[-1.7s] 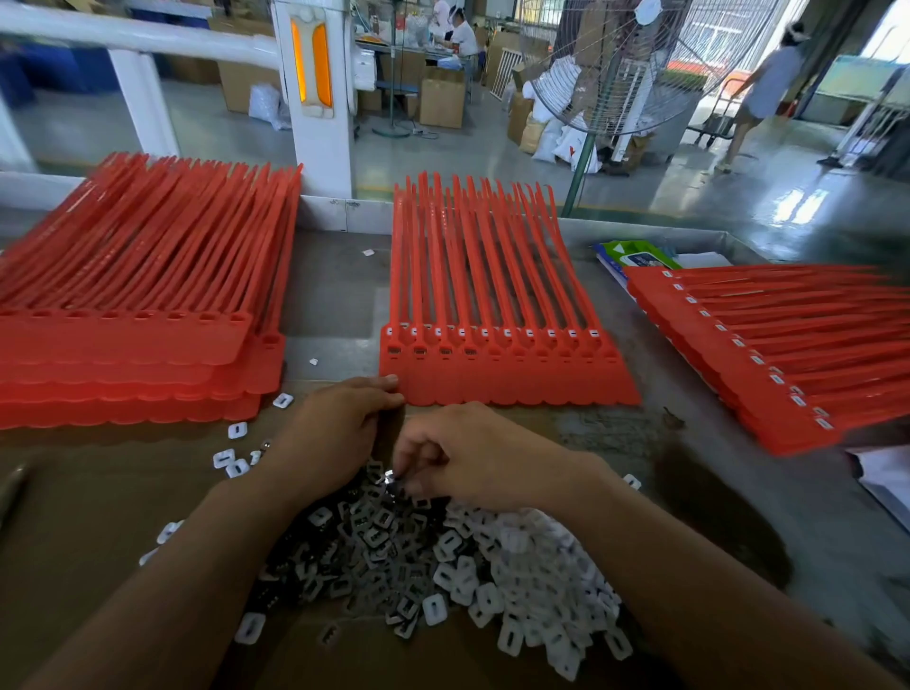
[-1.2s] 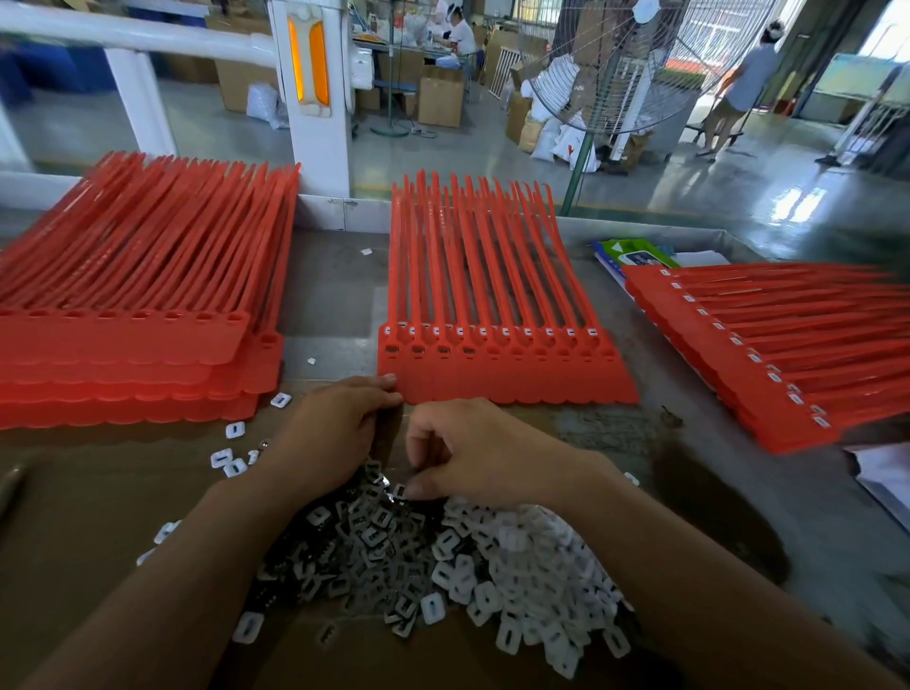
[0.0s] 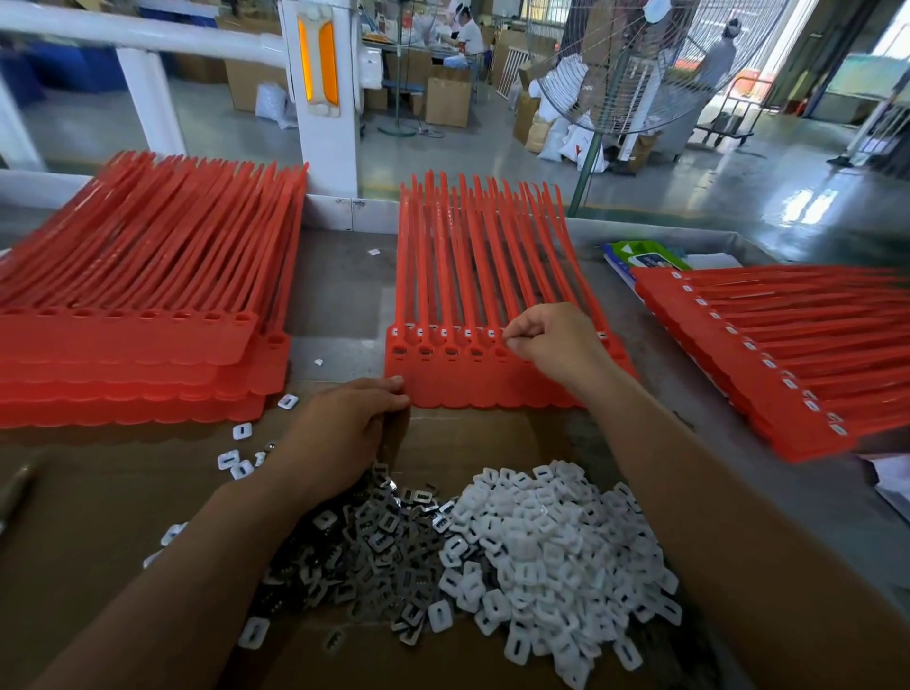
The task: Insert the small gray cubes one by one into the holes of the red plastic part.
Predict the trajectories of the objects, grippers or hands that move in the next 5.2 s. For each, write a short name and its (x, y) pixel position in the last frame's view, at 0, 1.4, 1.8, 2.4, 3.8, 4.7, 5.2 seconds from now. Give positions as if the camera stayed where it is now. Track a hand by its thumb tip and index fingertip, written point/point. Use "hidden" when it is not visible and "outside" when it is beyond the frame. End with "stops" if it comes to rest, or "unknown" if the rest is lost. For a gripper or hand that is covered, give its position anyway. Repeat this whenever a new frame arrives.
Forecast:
small gray metal clip: hidden hidden hidden (411, 496) (523, 351) stops
right hand: (505, 339)/(499, 337) (501, 343)/(494, 339) (461, 393)/(454, 394) (417, 477)/(394, 476) (527, 345)/(517, 348) (524, 347)/(515, 347) (517, 347)/(514, 339)

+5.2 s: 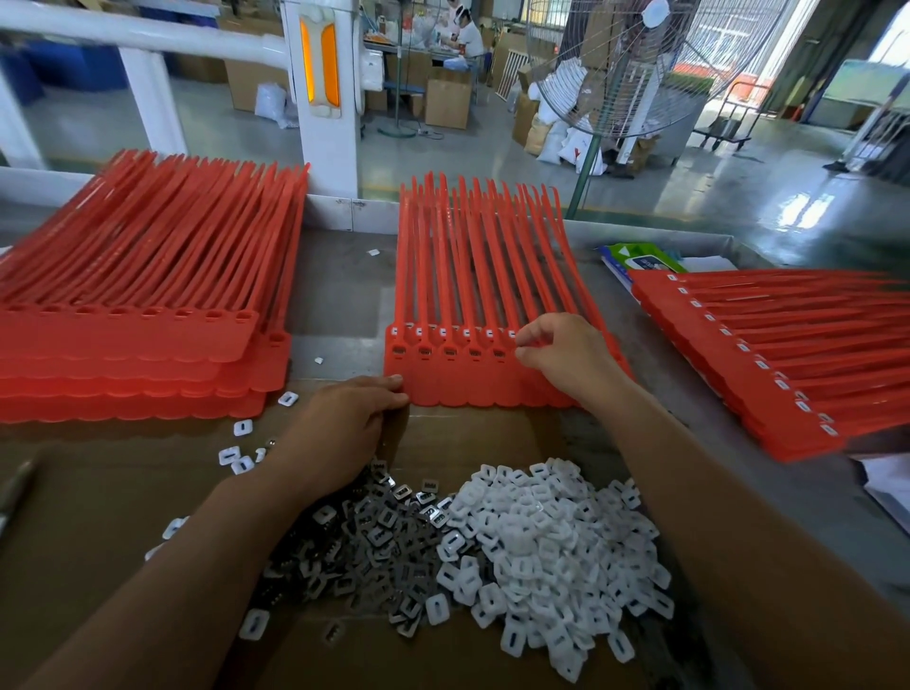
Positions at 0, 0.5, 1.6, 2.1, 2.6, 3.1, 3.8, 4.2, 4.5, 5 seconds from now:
small gray metal clip: hidden hidden (478, 402) (549, 345) (543, 351) (545, 352) (546, 356) stops
right hand: (513, 346)/(510, 338) (420, 473)/(406, 460) (475, 402)/(466, 401) (553, 340)/(540, 343) (545, 351)/(537, 350) (543, 351)/(545, 346) (465, 408)/(460, 408) (421, 491)/(409, 481) (419, 494)/(410, 485) (424, 491)/(420, 486)

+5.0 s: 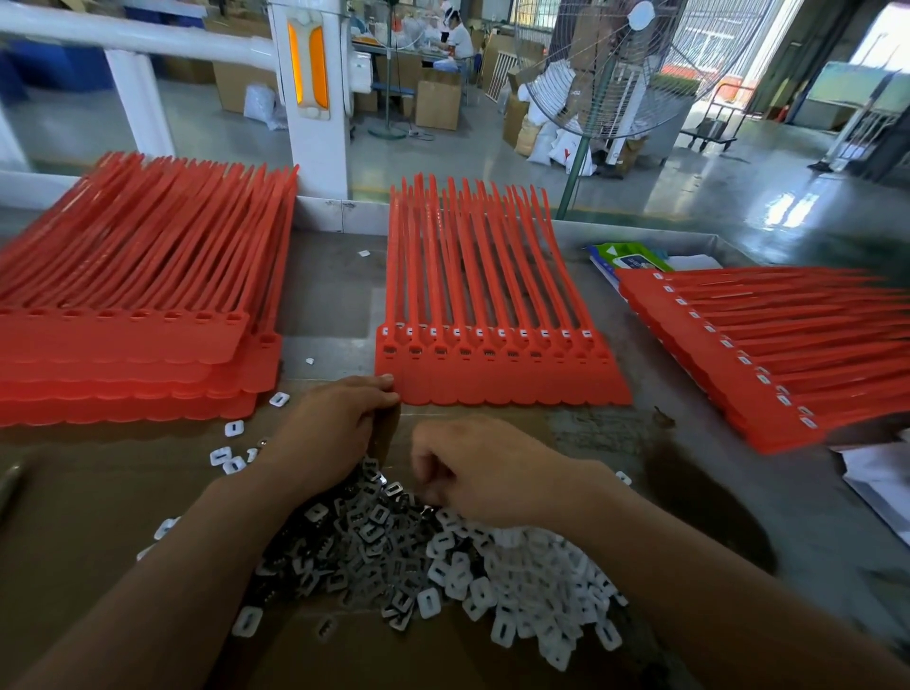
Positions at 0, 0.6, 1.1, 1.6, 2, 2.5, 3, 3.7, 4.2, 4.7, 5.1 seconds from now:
small gray metal clip: (425, 497) (526, 369) (558, 353) stops
small gray metal clip: hidden hidden hidden hidden hidden hidden (411, 500) (459, 426) (588, 353) (581, 357) (580, 357)
right hand: (417, 485)/(412, 480) (525, 369)/(517, 367) (558, 352)/(549, 350) (554, 358)/(552, 351) (559, 352)/(554, 346) (444, 435)/(440, 438) (396, 486)/(398, 481) (454, 427)/(441, 428) (587, 352)/(582, 344) (583, 356)/(573, 352) (581, 357)/(575, 350)

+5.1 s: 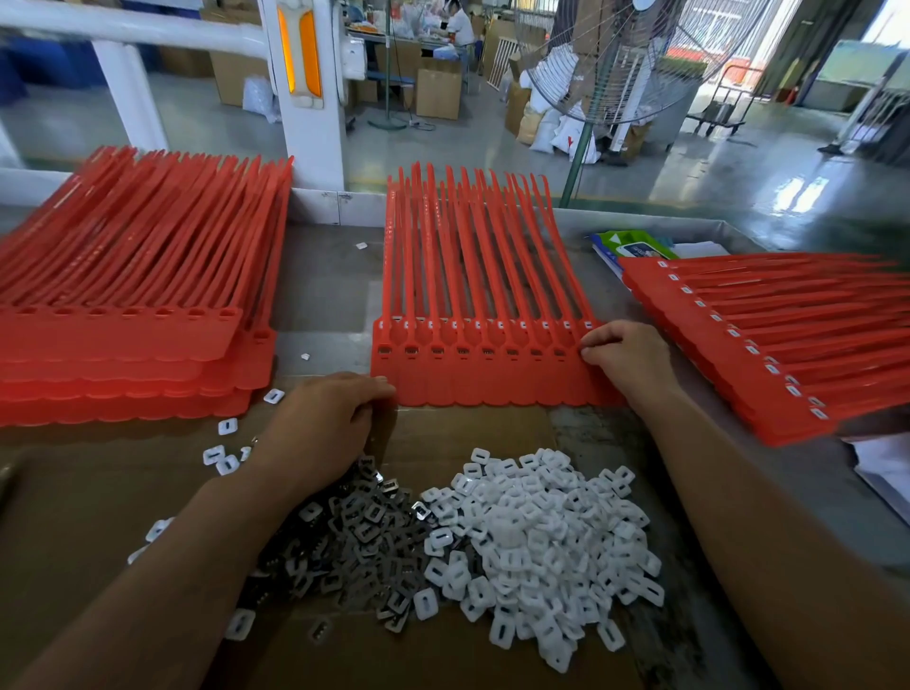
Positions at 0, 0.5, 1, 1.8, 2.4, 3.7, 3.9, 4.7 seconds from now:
small gray metal clip: hidden hidden hidden (387, 481) (423, 456) (604, 352) (604, 352) hidden
right hand: (581, 350)/(575, 343) (581, 340)/(575, 335) (417, 452)/(410, 445) (384, 476)/(379, 466) (415, 454)/(422, 453) (607, 350)/(597, 349) (602, 349)/(606, 341) (580, 343)/(575, 336)

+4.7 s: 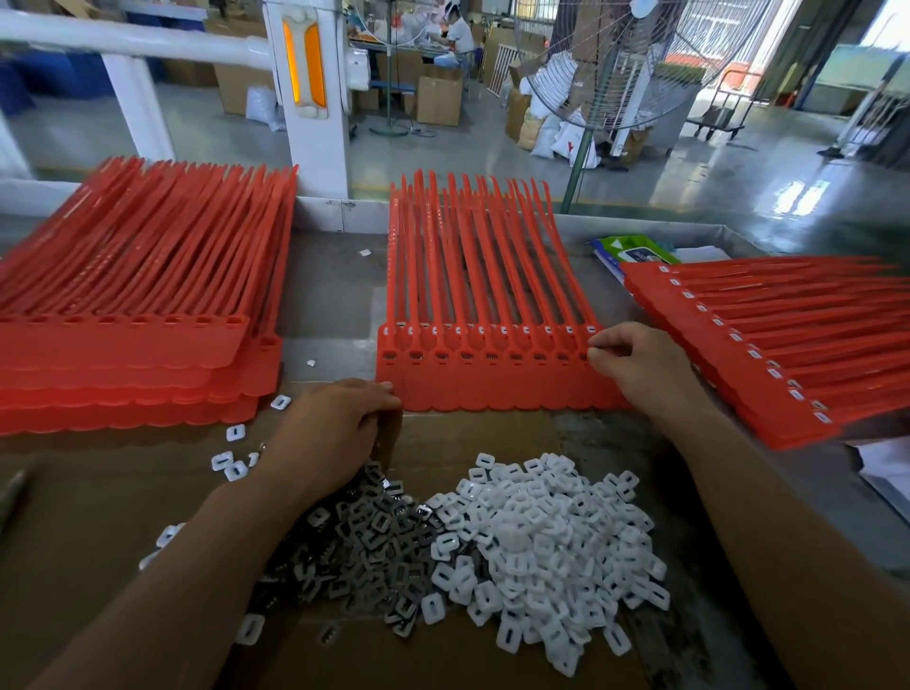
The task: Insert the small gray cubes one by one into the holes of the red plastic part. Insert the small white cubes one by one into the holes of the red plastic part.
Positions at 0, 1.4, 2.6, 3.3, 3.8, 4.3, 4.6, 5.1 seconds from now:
small white plastic insert: hidden hidden hidden hidden hidden (475, 477) (469, 477) (470, 418)
right hand: (585, 347)/(580, 340) (468, 404)/(466, 391) (391, 348)/(389, 354) (385, 355)/(396, 345) (401, 356)/(400, 350) (457, 461)/(455, 451) (458, 464)/(461, 458) (465, 428)/(457, 417)

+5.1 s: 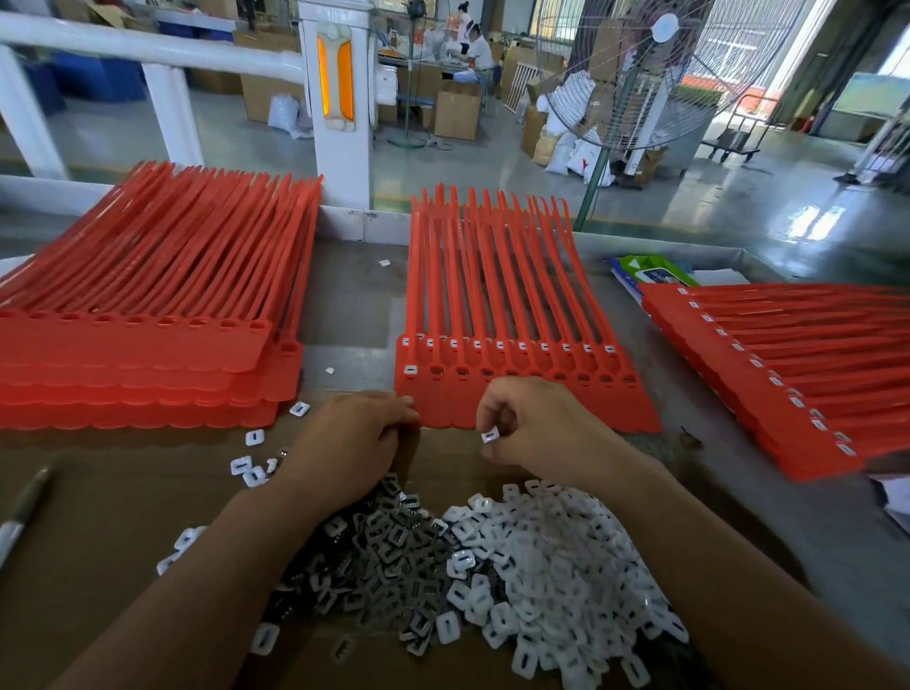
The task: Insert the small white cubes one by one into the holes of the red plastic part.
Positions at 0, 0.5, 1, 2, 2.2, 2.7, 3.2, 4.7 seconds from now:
small white plastic insert: (489, 435) (464, 392) (443, 362) (433, 369) stops
right hand: (483, 445)/(477, 434) (452, 398)/(449, 394) (439, 356)/(434, 351) (427, 367)/(436, 355) (422, 367)/(440, 349) (425, 367)/(435, 359) (461, 366)/(459, 358) (483, 378)/(473, 375)

